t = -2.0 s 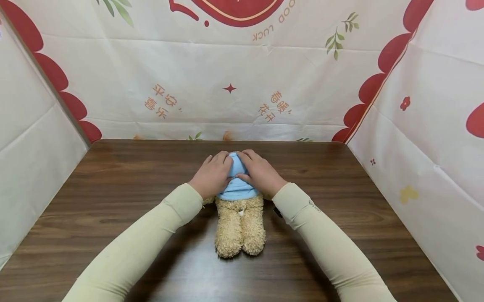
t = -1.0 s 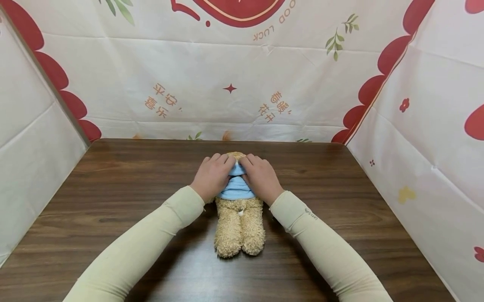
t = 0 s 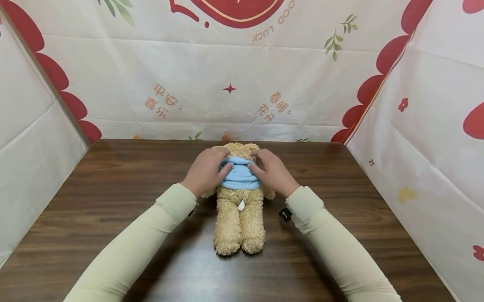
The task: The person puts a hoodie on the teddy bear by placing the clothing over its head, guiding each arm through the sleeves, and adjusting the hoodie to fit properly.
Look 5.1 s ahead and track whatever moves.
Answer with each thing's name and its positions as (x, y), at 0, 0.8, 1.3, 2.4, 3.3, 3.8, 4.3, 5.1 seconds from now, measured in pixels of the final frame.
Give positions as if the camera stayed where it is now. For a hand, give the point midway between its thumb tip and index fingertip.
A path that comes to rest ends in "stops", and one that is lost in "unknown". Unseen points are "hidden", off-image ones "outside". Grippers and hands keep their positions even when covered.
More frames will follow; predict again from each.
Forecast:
tan teddy bear: (239, 197) (240, 191) (237, 193) (232, 194) (233, 193) (231, 189) (247, 182) (239, 186)
light blue hoodie: (239, 174) (239, 167) (237, 170) (234, 171) (237, 169) (232, 165) (235, 152) (238, 164)
left hand: (239, 159) (241, 183) (234, 185) (226, 185) (237, 183) (235, 174) (241, 171) (233, 174)
right hand: (257, 163) (259, 184) (259, 186) (259, 194) (265, 177) (260, 174) (261, 164) (265, 172)

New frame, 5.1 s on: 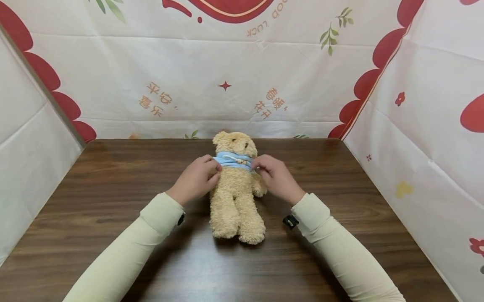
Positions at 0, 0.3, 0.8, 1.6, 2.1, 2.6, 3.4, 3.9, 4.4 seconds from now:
light blue hoodie: (234, 162) (234, 165) (230, 164) (228, 163) (229, 163) (229, 169) stops
left hand: (229, 172) (225, 172) (223, 176) (228, 181) (229, 179) (230, 185) (228, 182) (224, 178) (219, 184)
right hand: (262, 170) (260, 173) (250, 173) (244, 181) (243, 180) (245, 188) (243, 183) (253, 177) (253, 180)

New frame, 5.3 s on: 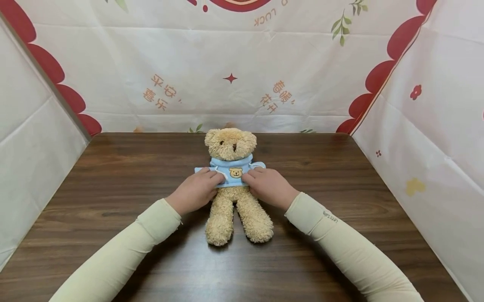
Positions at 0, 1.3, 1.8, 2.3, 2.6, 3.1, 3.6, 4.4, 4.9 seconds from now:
light blue hoodie: (231, 173) (234, 179) (233, 181) (234, 185) (237, 183) stops
left hand: (227, 187) (227, 192) (229, 200) (228, 204) (239, 197) stops
right hand: (258, 183) (257, 192) (252, 198) (255, 204) (258, 201) (267, 183) (258, 185) (258, 180) (260, 185)

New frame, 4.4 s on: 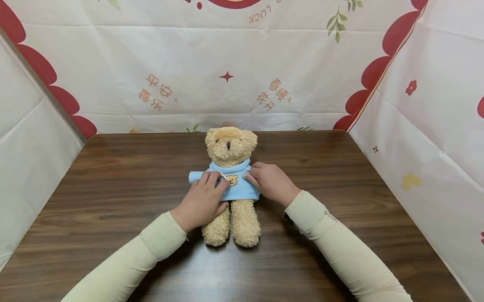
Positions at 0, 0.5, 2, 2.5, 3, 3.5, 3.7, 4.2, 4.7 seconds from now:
right hand: (256, 179) (258, 184) (259, 183) (258, 178) (259, 176) (281, 180) (275, 180) (270, 178) (264, 181)

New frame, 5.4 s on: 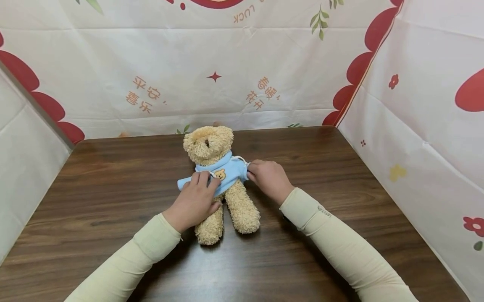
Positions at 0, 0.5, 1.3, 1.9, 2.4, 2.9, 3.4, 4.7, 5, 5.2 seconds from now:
left hand: (227, 193) (226, 192) (235, 188) (240, 188) (240, 181) (239, 185) (250, 180) (248, 189) (249, 190) (252, 189)
right hand: (256, 174) (254, 172) (265, 167) (269, 163) (259, 165) (268, 161) (263, 164) (270, 162) (270, 163) (270, 169)

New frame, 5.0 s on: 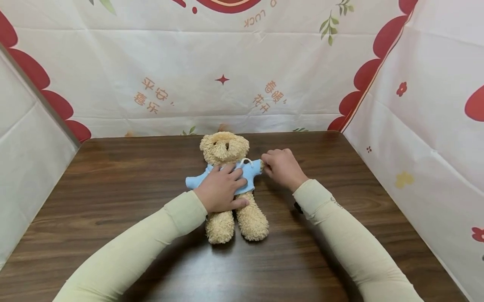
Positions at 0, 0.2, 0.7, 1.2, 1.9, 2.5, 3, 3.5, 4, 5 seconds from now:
light blue hoodie: (230, 174) (231, 175) (229, 178) (226, 178) (222, 180) (219, 182) (220, 182) stops
left hand: (255, 193) (258, 192) (231, 165) (227, 162) (213, 177) (217, 191) (217, 195) (217, 189) (221, 184) (216, 188)
right hand: (276, 167) (276, 173) (253, 171) (241, 182) (237, 177) (236, 183) stops

